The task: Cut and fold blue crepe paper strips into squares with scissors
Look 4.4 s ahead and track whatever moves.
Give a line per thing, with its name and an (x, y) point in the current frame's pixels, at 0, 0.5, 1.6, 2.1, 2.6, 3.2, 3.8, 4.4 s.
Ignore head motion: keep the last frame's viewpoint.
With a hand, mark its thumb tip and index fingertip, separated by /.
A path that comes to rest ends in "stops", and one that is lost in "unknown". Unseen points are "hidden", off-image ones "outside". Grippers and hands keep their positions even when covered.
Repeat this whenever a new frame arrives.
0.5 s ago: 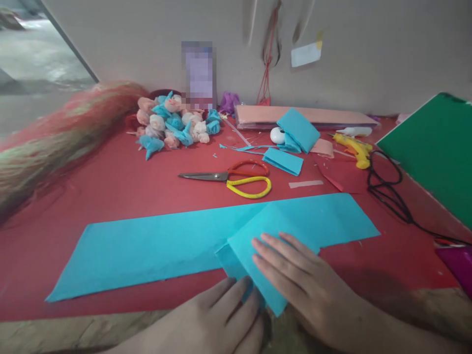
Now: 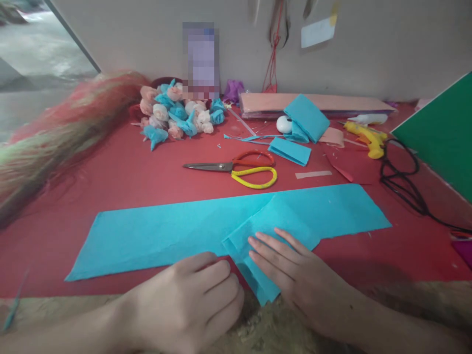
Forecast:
left hand: (236, 304)/(237, 294) (233, 292)/(238, 281) (233, 292)/(236, 281) (247, 298)/(251, 290) (251, 307)/(253, 298) (252, 305)/(254, 297) (251, 302)/(258, 294) (244, 261)/(263, 267)
right hand: (278, 278)/(248, 258) (267, 299)/(242, 263) (265, 324)/(241, 267) (269, 343)/(245, 271) (267, 340)/(242, 268) (265, 345)/(243, 268) (275, 284)/(269, 225) (278, 274)/(275, 221)

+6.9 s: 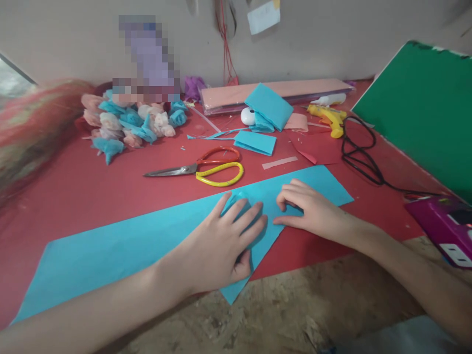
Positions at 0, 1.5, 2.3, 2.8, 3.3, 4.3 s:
small folded blue crepe paper sheet: (238, 242) (240, 244) (232, 243) (231, 224) (231, 247) (233, 254)
left hand: (250, 253)/(264, 222) (246, 209)/(250, 202) (232, 228)/(230, 237) (216, 222)/(219, 237) (191, 240)/(194, 261) (177, 243)/(185, 285)
right hand: (272, 219)/(287, 212) (264, 221)/(278, 215) (268, 200)/(265, 207) (245, 213)/(235, 205) (256, 223)/(258, 243) (263, 220)/(274, 247)

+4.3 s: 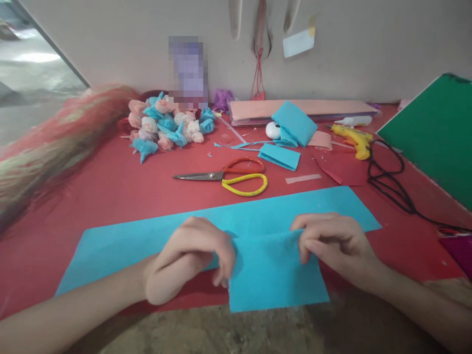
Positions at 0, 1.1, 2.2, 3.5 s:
small folded blue crepe paper sheet: (274, 267) (266, 296) (282, 246) (280, 152)
left hand: (228, 250)/(230, 291) (272, 270)/(232, 277) (253, 233)/(242, 250) (258, 288)/(266, 320)
right hand: (300, 236)/(310, 266) (272, 241)/(278, 245) (290, 221)/(295, 228) (287, 142)/(291, 142)

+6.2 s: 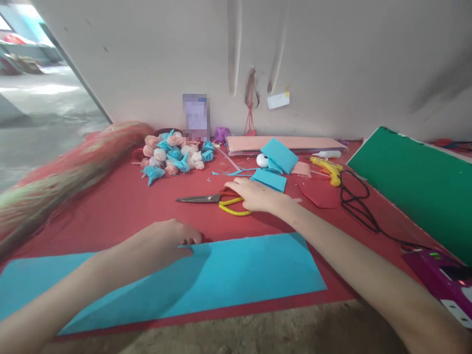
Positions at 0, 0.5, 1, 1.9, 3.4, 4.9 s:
long blue crepe paper strip: (159, 282) (146, 275) (147, 268) (165, 257) (160, 258) (163, 255)
scissors with red and yellow handles: (220, 199) (258, 185) (292, 205) (344, 236) (333, 248) (334, 250)
left hand: (191, 251)/(201, 249) (189, 243)/(199, 241) (240, 231)/(247, 233) (276, 227)/(274, 229) (236, 190)/(228, 193) (268, 227)/(267, 222)
right hand: (247, 201)/(225, 192) (251, 189)/(250, 182) unknown

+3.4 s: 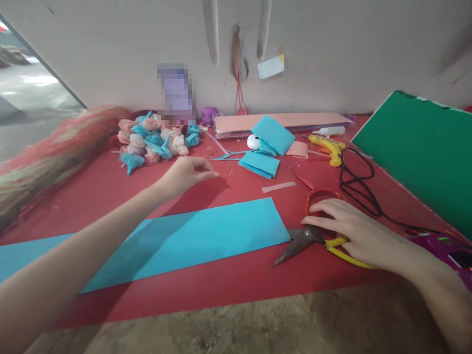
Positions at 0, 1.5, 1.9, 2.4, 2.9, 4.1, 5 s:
long blue crepe paper strip: (129, 252) (131, 250) (134, 247) (142, 245) (148, 244) stops
scissors with red and yellow handles: (322, 237) (321, 238) (325, 238) (319, 238) (322, 239) (314, 245) (303, 246)
left hand: (218, 176)/(210, 180) (254, 215)/(253, 209) (251, 207)/(260, 200) (251, 207)/(257, 214) stops
right hand: (339, 231)/(304, 227) (336, 231)/(302, 226) (342, 232)/(304, 225) (336, 231)/(301, 226) (344, 230)/(309, 228) (335, 238)/(305, 236) (321, 242)/(295, 236)

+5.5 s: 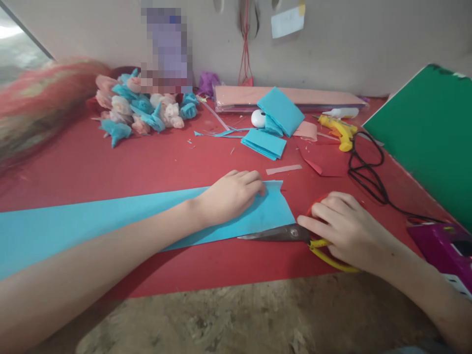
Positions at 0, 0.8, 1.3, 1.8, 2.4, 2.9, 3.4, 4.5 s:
long blue crepe paper strip: (136, 226) (135, 226) (135, 227) (136, 226) (134, 226) (128, 229) (153, 230) (157, 228)
scissors with red and yellow handles: (306, 234) (295, 235) (292, 238) (286, 240) (281, 243) (287, 241) (324, 239) (296, 234)
left hand: (255, 191)/(259, 195) (255, 192)/(260, 195) (255, 193)/(260, 195) (256, 193)/(261, 195) (256, 193)/(261, 196) (252, 196)/(260, 194) (230, 207)/(240, 197) (230, 206)/(240, 195)
right hand: (321, 224)/(302, 223) (310, 231)/(289, 223) (309, 226)/(290, 227) (301, 239)/(283, 230) (296, 232)/(276, 232) (303, 234)/(278, 227) (340, 229)/(308, 221) (311, 226)/(289, 224)

